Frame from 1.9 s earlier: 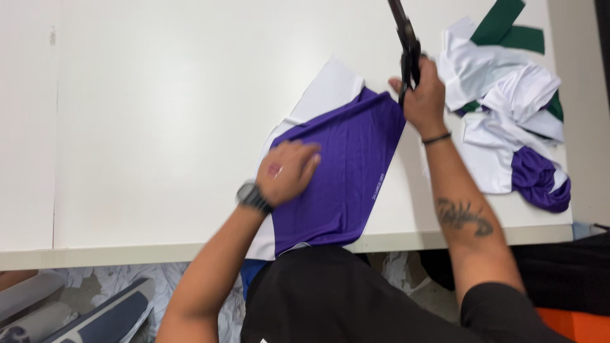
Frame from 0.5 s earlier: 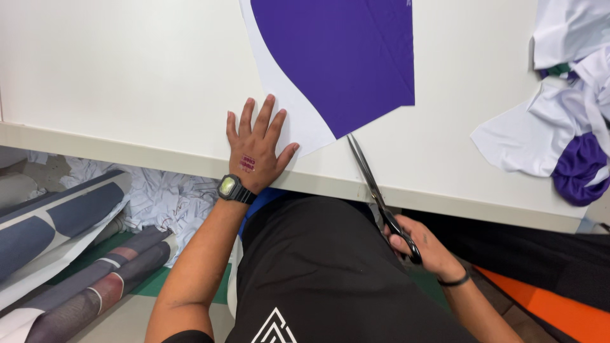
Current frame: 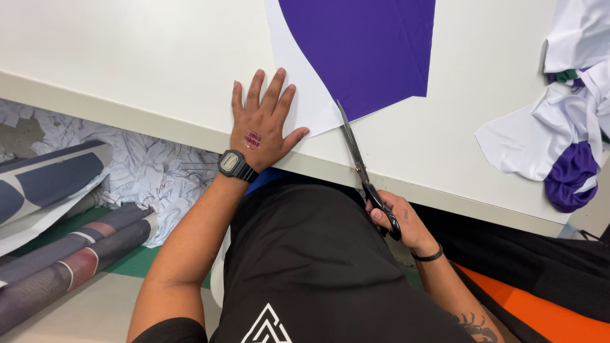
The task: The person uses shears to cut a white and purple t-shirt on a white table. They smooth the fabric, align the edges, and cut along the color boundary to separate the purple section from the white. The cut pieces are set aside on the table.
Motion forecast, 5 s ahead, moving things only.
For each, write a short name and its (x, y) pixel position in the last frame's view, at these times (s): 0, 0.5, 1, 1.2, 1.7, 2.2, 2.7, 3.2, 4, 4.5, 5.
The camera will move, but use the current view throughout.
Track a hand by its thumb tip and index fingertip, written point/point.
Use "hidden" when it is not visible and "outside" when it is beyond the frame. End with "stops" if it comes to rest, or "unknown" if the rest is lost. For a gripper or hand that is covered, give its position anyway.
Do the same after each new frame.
black-handled shears: (364, 176) (369, 172) (370, 170) (371, 170) (375, 172) (378, 167) (371, 147) (370, 147) (373, 144) (364, 125) (363, 128)
right hand: (372, 212)/(371, 214) (381, 206)/(378, 209) (382, 204)/(380, 206) (382, 204)/(383, 207) (381, 202)/(389, 208) (388, 201)/(397, 206) (381, 180)/(389, 187) (380, 180)/(388, 187) (382, 178)/(394, 185) (376, 154)/(385, 166) (375, 160)/(384, 170)

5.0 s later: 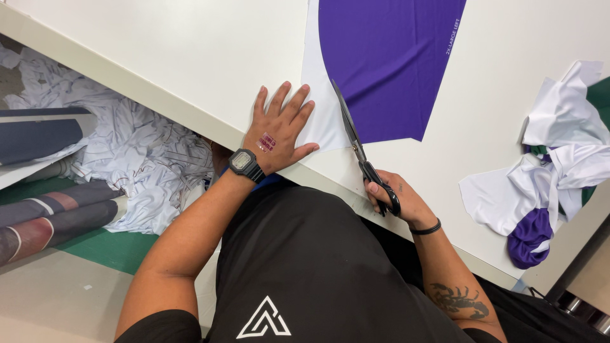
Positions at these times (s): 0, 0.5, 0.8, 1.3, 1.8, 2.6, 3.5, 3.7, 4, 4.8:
black-handled shears: (359, 152) (359, 150) (359, 150) (360, 151) (353, 135) (349, 135) (345, 136) (339, 139) (331, 141) (336, 123)
purple and white fabric panel: (378, 62) (378, 62) (378, 62) (378, 62) (378, 62) (378, 62) (385, 44) (380, 39) (372, 27) (375, 26)
left hand: (316, 147)/(310, 104) (315, 147)/(309, 104) (315, 147)/(309, 103) (316, 147)/(310, 103) (317, 148)/(311, 104) (317, 149)/(311, 104) (299, 100)/(292, 89) (253, 54)/(223, 21) (297, 68)/(301, 50) (297, 75)/(304, 66)
right hand: (366, 182)/(370, 193) (366, 179)/(371, 191) (363, 181)/(372, 193) (364, 180)/(371, 191) (360, 161)/(367, 177) (355, 163)/(360, 179) (359, 163)/(352, 180) (344, 166)/(344, 184) (330, 165)/(335, 184) (336, 152)/(344, 169)

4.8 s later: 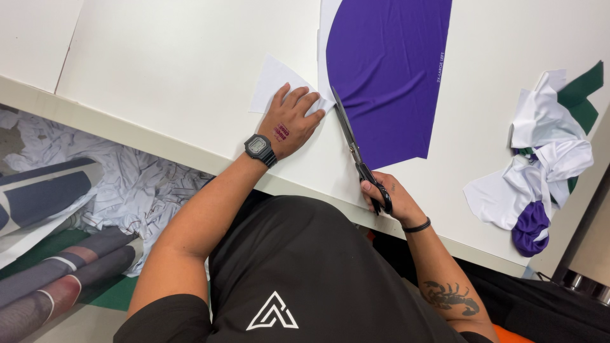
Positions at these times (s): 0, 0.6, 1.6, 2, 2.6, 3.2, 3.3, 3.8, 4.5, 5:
black-handled shears: (356, 154) (355, 153) (352, 157) (351, 161) (345, 149) (343, 140) (343, 140) (344, 143) (337, 141) (333, 127)
left hand: (317, 119)/(323, 111) (317, 122)/(321, 112) (314, 115)/(318, 109) (313, 115)/(317, 108) (309, 117)/(312, 108) (307, 116)/(308, 107) (307, 116)/(307, 107) (304, 112)/(303, 101) (288, 104)/(287, 92) (285, 109)/(285, 96)
right hand: (361, 181)/(366, 193) (364, 179)/(366, 191) (355, 180)/(359, 194) (351, 182)/(359, 197) (352, 173)/(348, 190) (348, 164)/(346, 181) (347, 163)/(346, 181) (345, 165)/(350, 183) (344, 164)/(337, 182) (337, 150)/(331, 169)

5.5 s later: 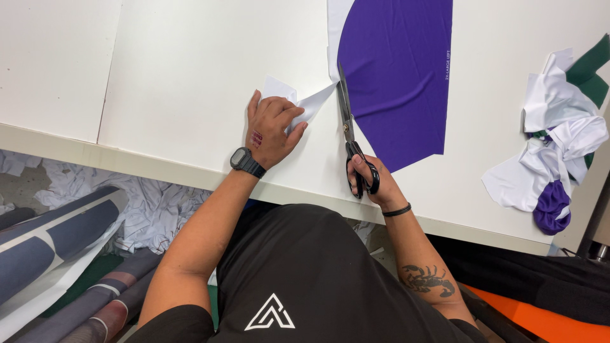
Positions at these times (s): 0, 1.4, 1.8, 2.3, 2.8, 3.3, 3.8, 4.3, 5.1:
black-handled shears: (349, 135) (344, 138) (345, 137) (336, 137) (325, 135) (325, 118) (326, 113) (325, 111) (318, 112)
purple and white fabric panel: (391, 74) (388, 71) (389, 71) (386, 70) (381, 64) (378, 55) stops
left hand: (304, 126)/(302, 114) (286, 109)/(282, 97) (284, 106)/(279, 94) (277, 102)/(272, 89) (265, 93)/(263, 78) (264, 93)/(262, 79) (263, 95)/(261, 82) (262, 94)/(261, 81) (259, 89)/(258, 79)
right hand: (356, 155)/(351, 173) (345, 157)/(348, 177) (346, 158)/(351, 177) (336, 158)/(337, 178) (330, 159)/(321, 177) (328, 139)/(318, 160) (330, 133)/(319, 154) (326, 131)/(318, 153) (318, 130)/(310, 153)

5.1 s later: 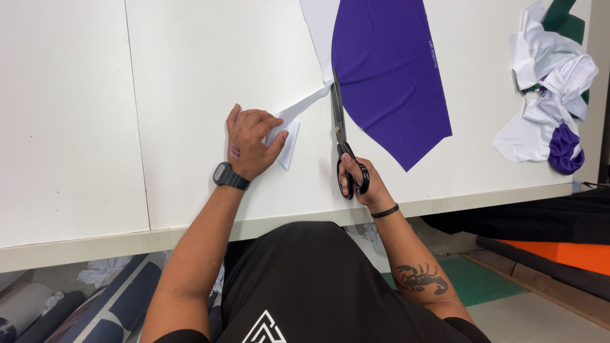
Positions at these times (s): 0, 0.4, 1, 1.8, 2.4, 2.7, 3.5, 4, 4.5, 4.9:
black-handled shears: (340, 136) (340, 135) (338, 129) (335, 116) (335, 118) (333, 120) (408, 126) (445, 151) (366, 188) (362, 165)
purple and white fabric panel: (383, 73) (384, 73) (383, 68) (383, 71) (384, 69) (384, 68) (385, 59) (397, 92) (398, 94) (400, 98)
left hand: (284, 133)/(281, 125) (283, 131)/(279, 123) (263, 111)/(258, 104) (263, 112)/(258, 107) (258, 108)/(255, 103) (254, 104)/(252, 98) (244, 99)/(245, 92) (258, 142)/(253, 125) (336, 123)/(331, 124) (340, 113)/(334, 112)
right hand: (346, 153)/(342, 174) (343, 154)/(343, 175) (346, 148)/(338, 168) (342, 132)/(334, 154) (339, 134)/(335, 158) (334, 134)/(332, 157) (395, 154)/(416, 149) (426, 183)/(440, 182) (372, 213)/(370, 226) (368, 189)/(363, 202)

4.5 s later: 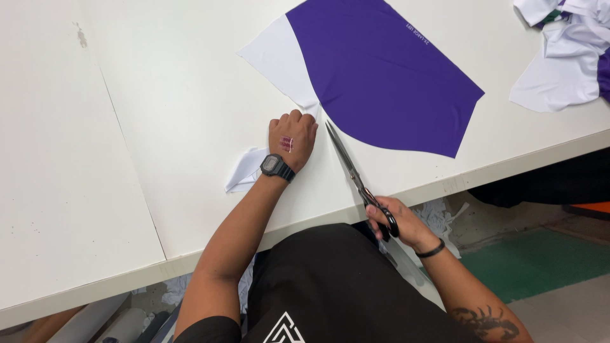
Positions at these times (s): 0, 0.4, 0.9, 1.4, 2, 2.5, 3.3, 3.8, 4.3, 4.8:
black-handled shears: (358, 181) (349, 158) (340, 150) (339, 145) (338, 144) (339, 144) (331, 146) (329, 143) (325, 126) (324, 127)
left hand: (313, 125)/(308, 126) (311, 114)/(306, 115) (315, 123)/(308, 123) (314, 123)/(307, 123) (312, 122)/(305, 123) (311, 119)/(305, 119) (301, 114)/(295, 115) (291, 111)/(285, 115) stops
right hand: (367, 205)/(372, 218) (358, 182)/(361, 195) (352, 173)/(353, 187) (349, 167)/(350, 182) (349, 167)/(352, 182) (347, 166)/(354, 182) (335, 169)/(343, 186) (337, 163)/(339, 182) (333, 147)/(336, 166) (331, 147)/(337, 166)

